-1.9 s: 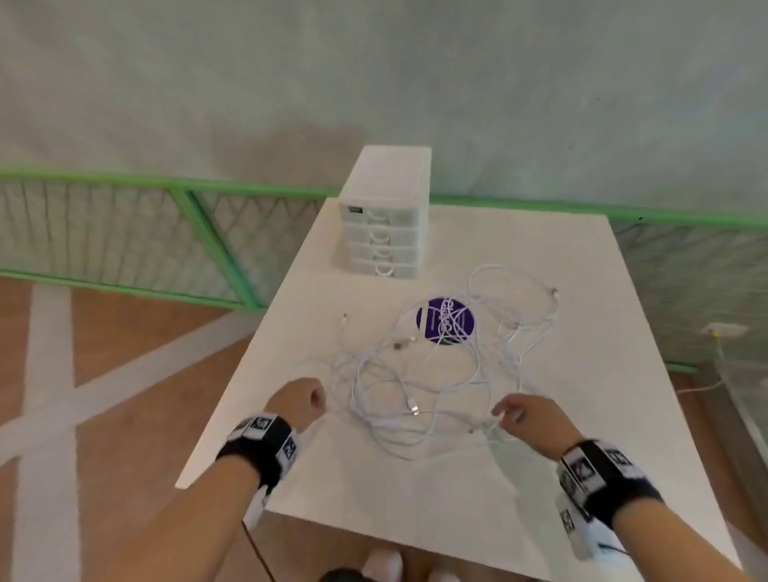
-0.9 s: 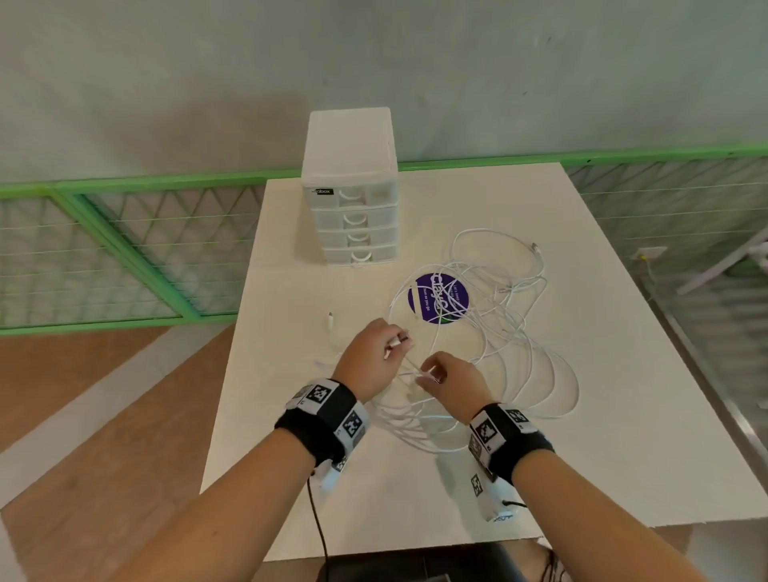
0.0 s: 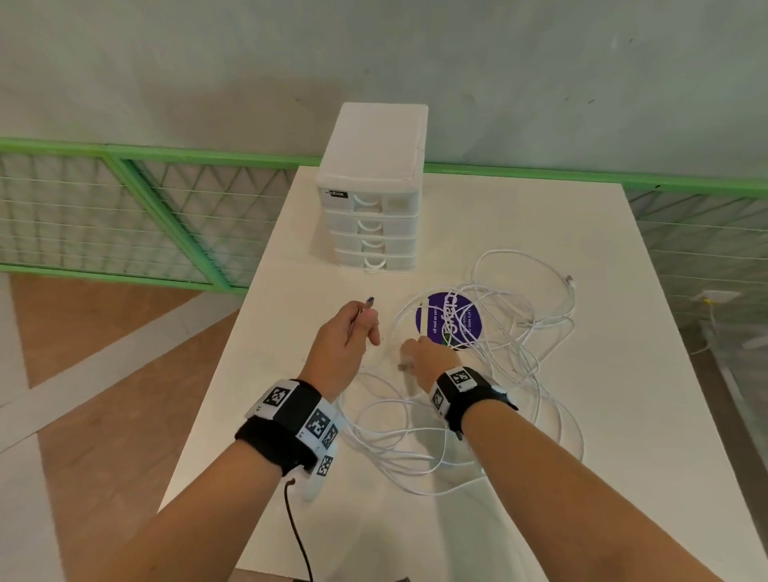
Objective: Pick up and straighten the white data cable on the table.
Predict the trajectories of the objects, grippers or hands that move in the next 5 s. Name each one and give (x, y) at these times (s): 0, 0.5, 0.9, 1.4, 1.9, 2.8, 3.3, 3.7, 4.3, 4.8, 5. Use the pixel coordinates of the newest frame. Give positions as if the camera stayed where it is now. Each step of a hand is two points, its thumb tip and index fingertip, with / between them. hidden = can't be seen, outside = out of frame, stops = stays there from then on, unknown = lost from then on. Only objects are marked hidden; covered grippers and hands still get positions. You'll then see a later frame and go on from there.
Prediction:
bunch of white data cables: (450, 378) (460, 372) (475, 368) (479, 362) (478, 363) (487, 353) (442, 340) (416, 354) (392, 362) (447, 365) (467, 344)
left hand: (368, 306)/(377, 331) (424, 272)/(427, 270) (437, 270)/(442, 275) (432, 262)/(442, 269) (415, 272)/(429, 279) (385, 243)/(404, 247) (421, 200)/(440, 213) (413, 201)/(428, 230) (365, 130)/(406, 179) (412, 110)/(467, 158) (363, 109)/(415, 142)
right hand: (416, 361)/(412, 352) (433, 294)/(427, 277) (494, 280)/(495, 265) (554, 319)/(558, 320) (553, 317)/(556, 309) (638, 237)/(634, 217) (446, 278)/(439, 257) (412, 282)/(404, 263) (380, 331)/(376, 340) (398, 305)/(403, 243) (441, 283)/(431, 286)

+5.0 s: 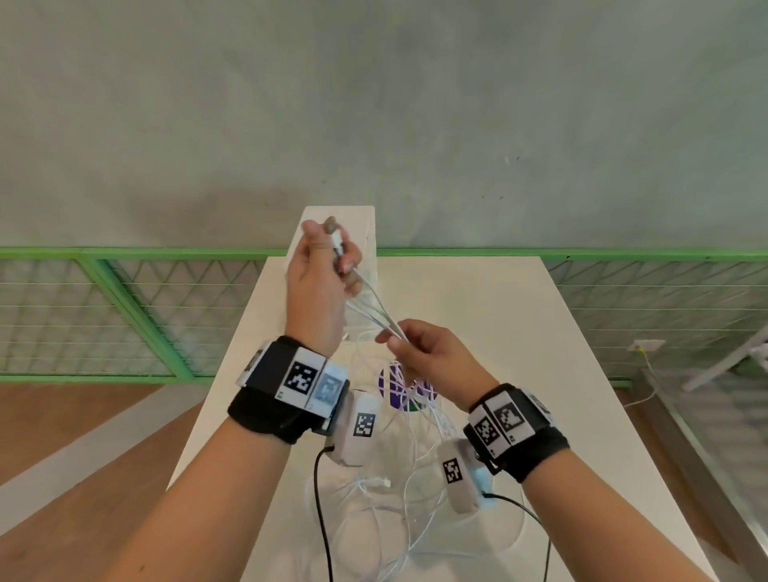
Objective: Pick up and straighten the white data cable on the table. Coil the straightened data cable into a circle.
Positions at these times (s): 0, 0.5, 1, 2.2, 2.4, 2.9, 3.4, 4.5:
bunch of white data cables: (406, 384) (427, 433) (431, 405) (401, 395) (414, 391) (410, 376) (417, 361) (408, 365)
left hand: (313, 220)/(351, 239) (355, 304)/(346, 290) (413, 318)/(411, 348) (378, 300)/(376, 321) (412, 313)/(386, 357) (394, 282)/(363, 323) (343, 238)/(321, 289) (368, 268)/(337, 309)
right hand: (384, 339)/(376, 342) (407, 339)/(402, 353) (427, 301)/(433, 297) (391, 341)/(384, 350) (416, 330)/(402, 325) (417, 355)/(403, 344) (436, 364)/(434, 336) (407, 375)/(409, 361)

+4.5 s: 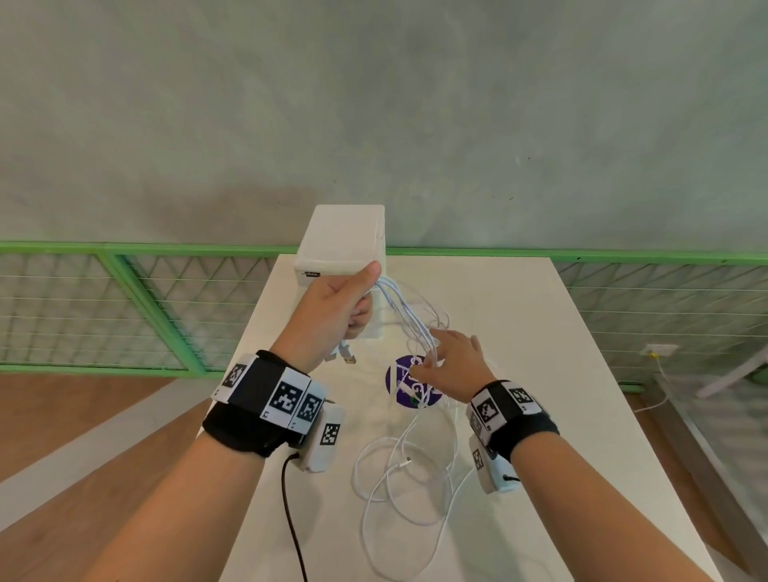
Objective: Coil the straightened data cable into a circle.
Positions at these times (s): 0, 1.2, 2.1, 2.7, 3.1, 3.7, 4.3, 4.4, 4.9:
bunch of white data cables: (414, 360) (412, 380) (376, 367) (403, 370) (404, 367) (399, 363) (402, 357) (402, 357) (404, 366)
left hand: (376, 264)/(345, 303) (398, 290)/(372, 337) (357, 277)/(342, 305) (377, 308)/(332, 321) (373, 301)/(328, 309) (369, 291)/(325, 309) (359, 338)/(324, 343) (350, 339)/(319, 344) (365, 325)/(327, 319)
right hand: (413, 371)/(416, 357) (406, 309)/(393, 317) (377, 368)/(365, 362) (423, 367)/(421, 355) (423, 357)/(434, 355) (438, 356)/(439, 361) (441, 341)/(433, 323) (448, 340)/(436, 331) (443, 366)/(440, 348)

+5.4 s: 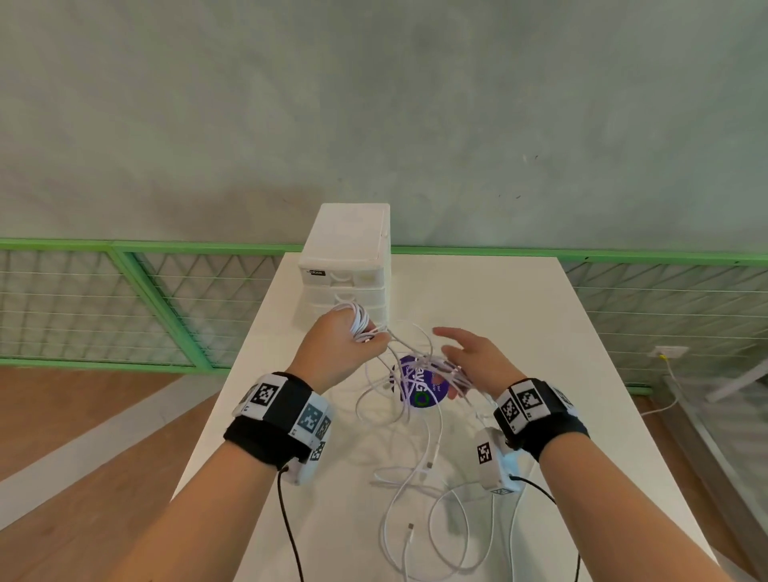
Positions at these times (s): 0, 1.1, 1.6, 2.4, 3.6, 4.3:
bunch of white data cables: (406, 372) (404, 388) (407, 390) (403, 386) (434, 392) (389, 336)
left hand: (385, 332)/(352, 336) (370, 357)/(341, 356) (355, 366)/(326, 367) (351, 346)/(315, 358) (448, 373)/(406, 399) (310, 219)/(340, 236)
right hand: (447, 348)/(429, 337) (440, 379)/(425, 380) (447, 338)/(434, 336) (449, 351)/(457, 348) (453, 352)/(434, 347) (401, 383)/(403, 379)

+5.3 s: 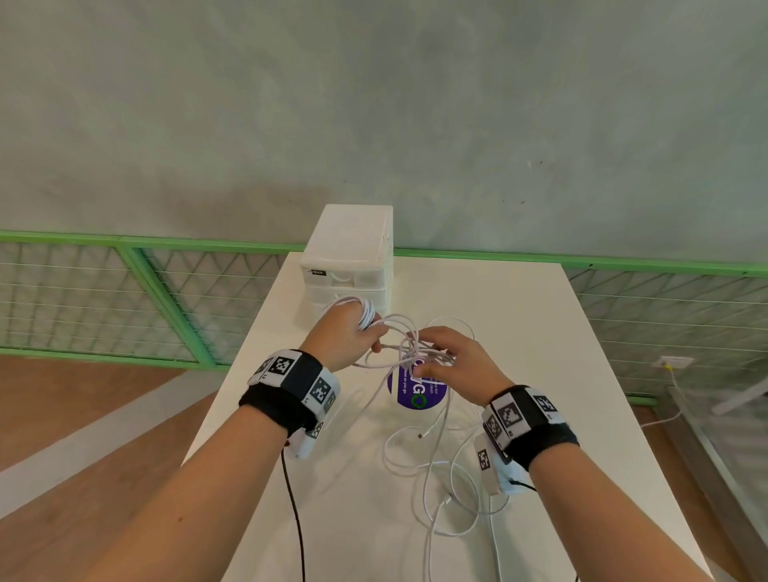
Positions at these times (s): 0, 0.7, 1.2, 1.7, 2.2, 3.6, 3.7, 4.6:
bunch of white data cables: (402, 350) (394, 354) (395, 363) (387, 355) (382, 346) (383, 325) (383, 327) (403, 364)
left hand: (387, 323)/(376, 349) (390, 327)/(376, 343) (400, 349)/(381, 366) (368, 320)/(348, 342) (380, 317)/(363, 345) (369, 283)/(350, 302) (361, 290)/(340, 308) (408, 328)/(394, 364)
right hand: (414, 369)/(409, 341) (408, 350)/(405, 347) (416, 330)/(413, 330) (405, 366)/(400, 367) (412, 359)/(393, 349) (408, 362)/(417, 382) (427, 362)/(445, 373) (408, 323)/(404, 315)

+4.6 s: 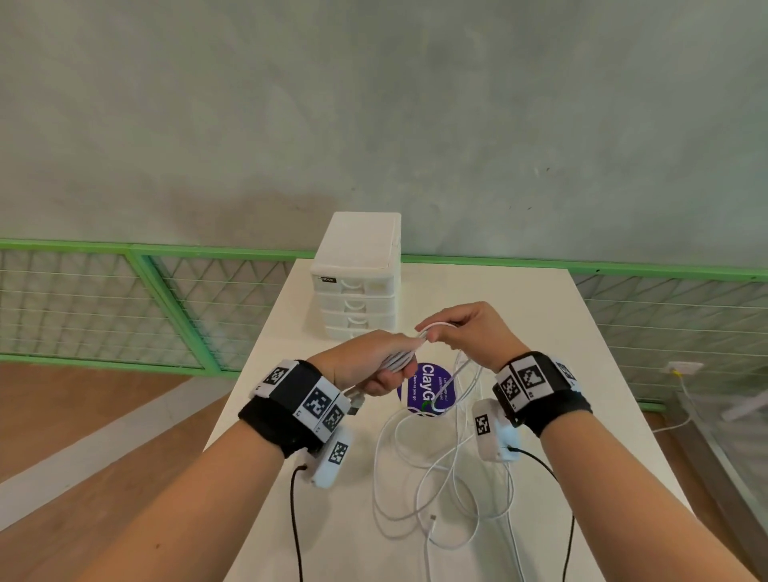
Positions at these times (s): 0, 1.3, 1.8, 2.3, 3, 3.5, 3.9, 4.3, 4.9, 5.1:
bunch of white data cables: (418, 372) (375, 315) (410, 364) (403, 328) (391, 329) (415, 312) (387, 328) (372, 313) (398, 303) (399, 305)
left hand: (422, 335)/(409, 372) (338, 233)/(354, 237) (408, 325)/(389, 361) (390, 303)/(366, 321) (352, 282)/(321, 303) (384, 298)/(363, 326) (347, 273)/(319, 301) (299, 250)/(272, 275) (390, 284)/(371, 312) (417, 289)/(403, 323)
right hand: (421, 330)/(417, 323) (399, 389)/(383, 376) (415, 350)/(404, 339) (439, 354)/(435, 337) (441, 350)/(439, 346) (488, 275)/(482, 277) (436, 375)/(426, 358) (497, 365)/(507, 358) (453, 304)/(441, 271) (430, 324)/(427, 285)

